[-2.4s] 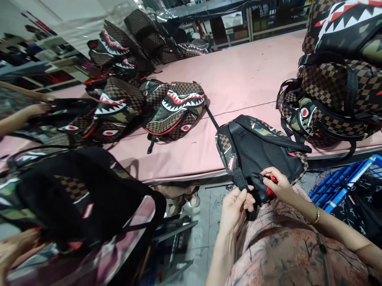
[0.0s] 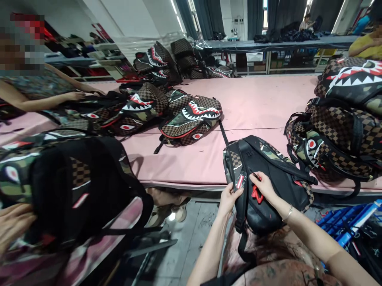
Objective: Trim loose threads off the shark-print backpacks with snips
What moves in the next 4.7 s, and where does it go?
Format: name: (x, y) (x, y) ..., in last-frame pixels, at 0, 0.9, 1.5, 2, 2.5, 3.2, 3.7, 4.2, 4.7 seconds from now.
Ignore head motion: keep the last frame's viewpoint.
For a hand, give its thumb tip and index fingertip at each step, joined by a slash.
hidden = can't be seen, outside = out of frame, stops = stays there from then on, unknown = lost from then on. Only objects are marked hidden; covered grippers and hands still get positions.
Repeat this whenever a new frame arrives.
shark-print checkered backpack: (266, 183) (256, 180) (254, 179) (248, 178) (243, 177) (238, 175) stops
thread snips with red ribbon: hidden (253, 187) (251, 182) (241, 171) (234, 168) (229, 166) (223, 171) (225, 162) (227, 165)
left hand: (245, 190)/(242, 183) (237, 192)/(237, 185) (234, 192)/(235, 184) (225, 193)/(227, 184) (218, 193)/(222, 183) (214, 192)/(218, 182) (215, 191)/(219, 183) (211, 189)/(216, 179) (211, 188)/(216, 181)

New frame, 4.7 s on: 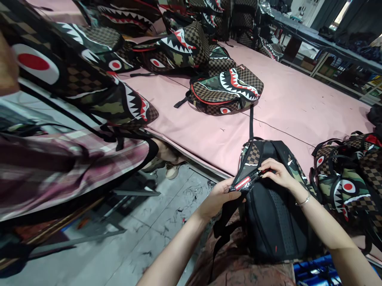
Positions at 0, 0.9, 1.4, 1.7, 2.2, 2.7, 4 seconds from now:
shark-print checkered backpack: (277, 199) (276, 197) (279, 200) (280, 203) (285, 208) (289, 210) (282, 202)
thread snips with red ribbon: (263, 172) (259, 173) (259, 178) (261, 183) (277, 193) (284, 202) hidden
left hand: (242, 195)/(246, 185) (243, 195)/(246, 186) (248, 197)/(252, 188) (255, 203)/(256, 188) (267, 208)/(268, 189) (279, 209)/(275, 189) (269, 252)/(274, 235)
right hand: (262, 176)/(260, 171) (260, 177)/(257, 174) (259, 183)/(256, 179) (261, 187)/(257, 183) (277, 196)/(274, 191) (284, 206)/(281, 198) unknown

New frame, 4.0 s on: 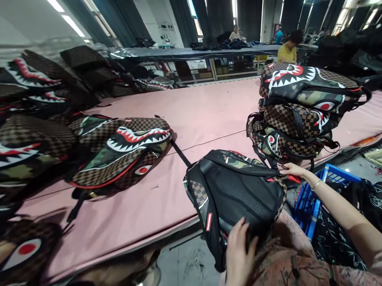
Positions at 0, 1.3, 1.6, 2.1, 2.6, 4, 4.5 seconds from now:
shark-print checkered backpack: (235, 195) (235, 189) stops
thread snips with red ribbon: hidden (277, 202) (263, 208) (266, 219) (258, 220) (261, 201) (263, 205)
left hand: (248, 239)/(245, 224) (254, 225)/(247, 221) (249, 221)/(248, 222) (240, 211)/(244, 219) (246, 206)/(242, 213) (248, 202)/(243, 206) (240, 200)/(238, 204)

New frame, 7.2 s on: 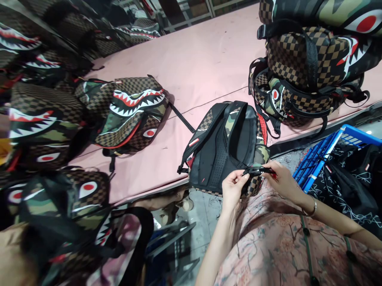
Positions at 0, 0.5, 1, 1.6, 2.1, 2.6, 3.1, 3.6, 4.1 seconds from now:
thread snips with red ribbon: (265, 170) (261, 170) (260, 169) (265, 170) (264, 165) (262, 174) (260, 174) (259, 173) (259, 163)
left hand: (249, 176)/(246, 173) (250, 175)/(247, 173) (252, 175)/(248, 174) (251, 176)/(248, 173) (249, 173)/(245, 179) (243, 168)/(236, 180) (243, 168)/(236, 180) (243, 168)/(236, 180) (242, 176)/(238, 180)
right hand: (263, 173)/(262, 169) (261, 172)/(259, 168) (259, 172)/(257, 169) (260, 173)/(259, 171) (261, 167)/(261, 167) (264, 176)/(260, 173) (262, 175)/(257, 172) (261, 175)/(256, 171) (257, 167)/(255, 163)

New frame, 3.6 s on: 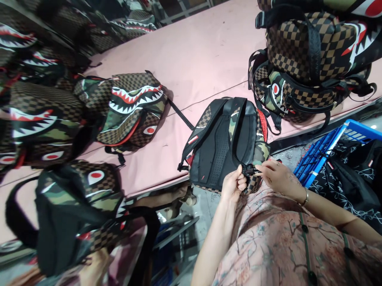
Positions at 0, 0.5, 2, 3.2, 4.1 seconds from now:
thread snips with red ribbon: (258, 171) (259, 161) (255, 183) (251, 170) (250, 159)
left hand: (242, 166)/(236, 178) (241, 174)/(238, 178) (222, 178)/(224, 187) (238, 179)/(240, 177) (237, 179)/(237, 176)
right hand: (260, 173)/(255, 169) (257, 164)/(254, 161) (246, 184)/(254, 185) (248, 170)/(246, 172) (245, 164)/(243, 158)

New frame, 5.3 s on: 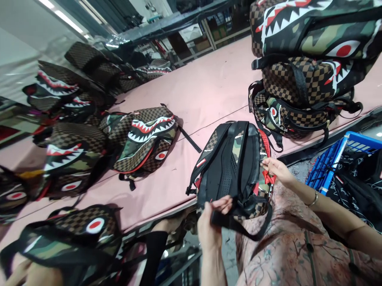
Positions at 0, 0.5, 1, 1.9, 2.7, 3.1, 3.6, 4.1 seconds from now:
shark-print checkered backpack: (233, 168) (233, 175) (216, 154) (211, 139) (201, 145) (193, 148) (192, 146) (190, 146)
thread snips with red ribbon: (266, 170) (263, 140) (268, 128) (244, 160) (242, 159) (226, 173) (215, 164) (214, 169)
left hand: (212, 203)/(221, 202) (214, 203)/(212, 202) unknown
right hand: (266, 164)/(262, 167) (258, 145)/(264, 145) (240, 137)/(260, 136) (239, 161)/(246, 166) (240, 158)/(243, 165) (220, 169)/(225, 175) (214, 167)/(219, 174) (211, 170)/(216, 176)

